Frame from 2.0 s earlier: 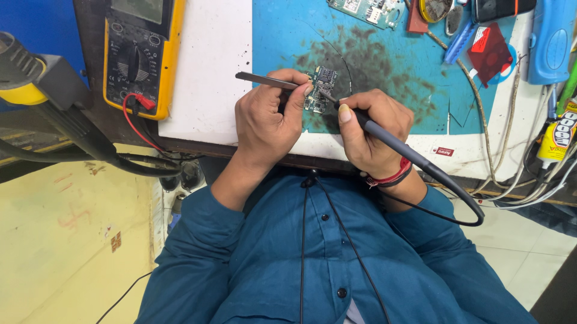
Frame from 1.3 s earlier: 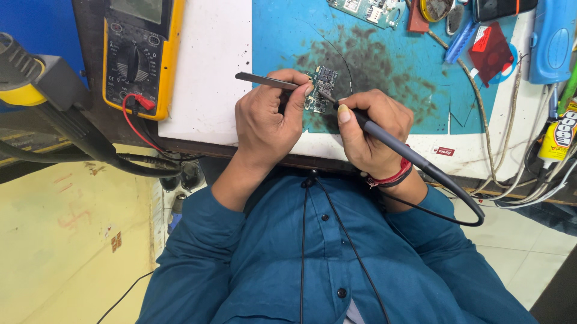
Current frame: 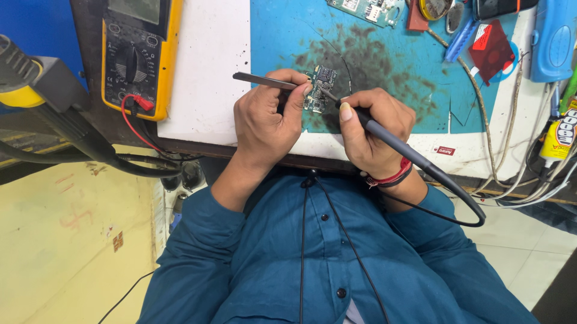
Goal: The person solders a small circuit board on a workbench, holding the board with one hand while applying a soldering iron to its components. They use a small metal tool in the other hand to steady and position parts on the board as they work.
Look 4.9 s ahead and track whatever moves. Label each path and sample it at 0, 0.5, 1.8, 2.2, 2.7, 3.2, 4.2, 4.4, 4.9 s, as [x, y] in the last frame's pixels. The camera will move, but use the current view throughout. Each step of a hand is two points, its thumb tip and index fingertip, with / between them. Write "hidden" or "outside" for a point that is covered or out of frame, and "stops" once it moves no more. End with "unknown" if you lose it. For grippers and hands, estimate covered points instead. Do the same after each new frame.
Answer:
grey soldering iron: [387, 136] [387, 135] [370, 128] [353, 122] [383, 123] [393, 126] [391, 127] stops
right hand: [345, 103]/[350, 103] [345, 102]/[350, 104] [346, 94]/[352, 74] [326, 101]/[341, 70] [355, 93]/[368, 75] [349, 100]/[354, 105] [346, 100]/[351, 103] stops

